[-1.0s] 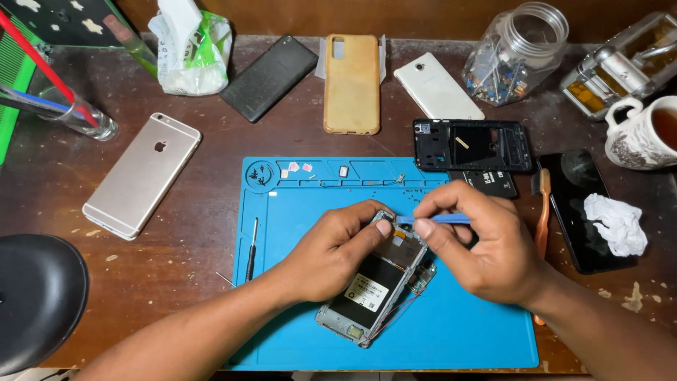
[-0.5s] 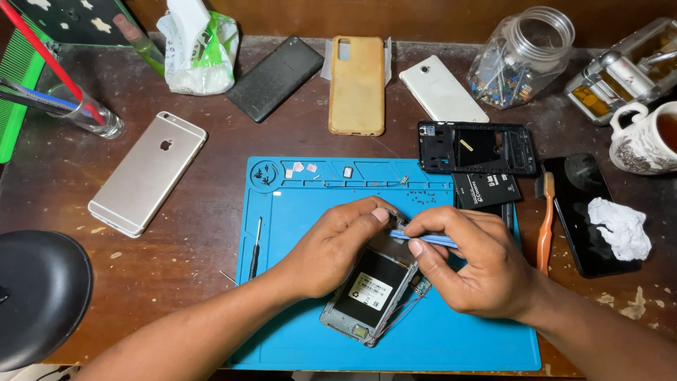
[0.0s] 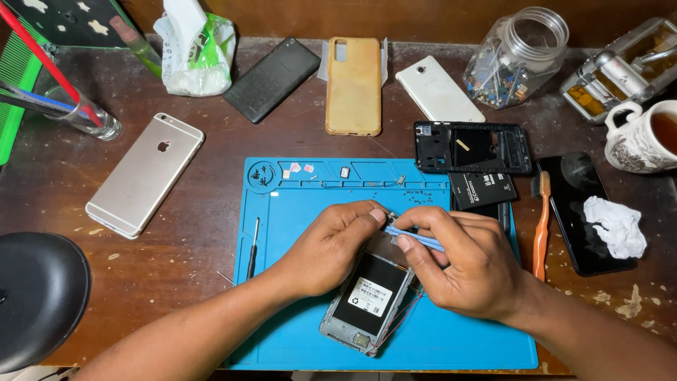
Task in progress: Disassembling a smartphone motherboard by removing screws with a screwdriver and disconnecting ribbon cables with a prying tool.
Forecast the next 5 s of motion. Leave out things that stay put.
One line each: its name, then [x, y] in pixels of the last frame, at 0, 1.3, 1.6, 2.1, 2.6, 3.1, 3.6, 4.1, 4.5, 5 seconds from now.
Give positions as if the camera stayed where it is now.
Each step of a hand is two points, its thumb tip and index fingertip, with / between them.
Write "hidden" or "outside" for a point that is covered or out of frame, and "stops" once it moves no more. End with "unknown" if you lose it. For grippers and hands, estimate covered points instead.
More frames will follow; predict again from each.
blue plastic prying tool: [418, 239] hidden hidden [395, 230] [399, 229] [406, 237] [418, 215] [414, 187] [388, 170] hidden
small phone component with orange ribbon cable: hidden hidden [388, 227] [390, 229] [391, 232] [391, 227] [404, 217] [408, 191] [387, 176] [368, 170]
left hand: [384, 210]/[369, 243] [382, 211]/[387, 240] [381, 210]/[390, 238] [382, 210]/[388, 238] [379, 209]/[390, 236] [378, 205]/[381, 236] [376, 207]/[382, 237] [360, 206]/[352, 240] [354, 211]/[375, 239] [359, 203]/[354, 239]
right hand: [401, 241]/[401, 224] [418, 233]/[392, 212] [412, 233]/[390, 211] [407, 238]/[392, 209] [413, 237]/[392, 212] [404, 243]/[390, 207] [431, 228]/[411, 197] [426, 193]/[409, 172] [402, 163]/[383, 159] [380, 168]/[365, 158]

